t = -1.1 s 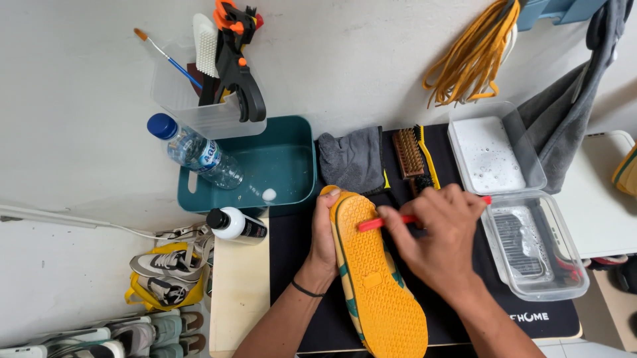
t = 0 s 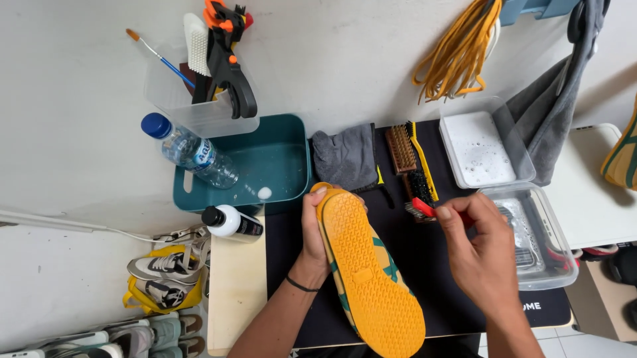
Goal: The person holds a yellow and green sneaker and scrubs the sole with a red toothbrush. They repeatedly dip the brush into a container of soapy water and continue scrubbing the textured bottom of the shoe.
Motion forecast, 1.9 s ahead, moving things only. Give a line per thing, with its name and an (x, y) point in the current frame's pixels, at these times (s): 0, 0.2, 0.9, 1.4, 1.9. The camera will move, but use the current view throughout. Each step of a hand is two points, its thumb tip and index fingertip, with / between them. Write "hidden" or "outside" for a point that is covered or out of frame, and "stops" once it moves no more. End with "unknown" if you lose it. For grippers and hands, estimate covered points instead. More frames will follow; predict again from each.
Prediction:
red toothbrush: (450, 221) (453, 226) (510, 232) (420, 242) (419, 251)
right hand: (441, 207)/(441, 222) (454, 220)/(453, 221) (511, 239)/(504, 234) (421, 240)/(418, 235) (400, 172)/(397, 168)

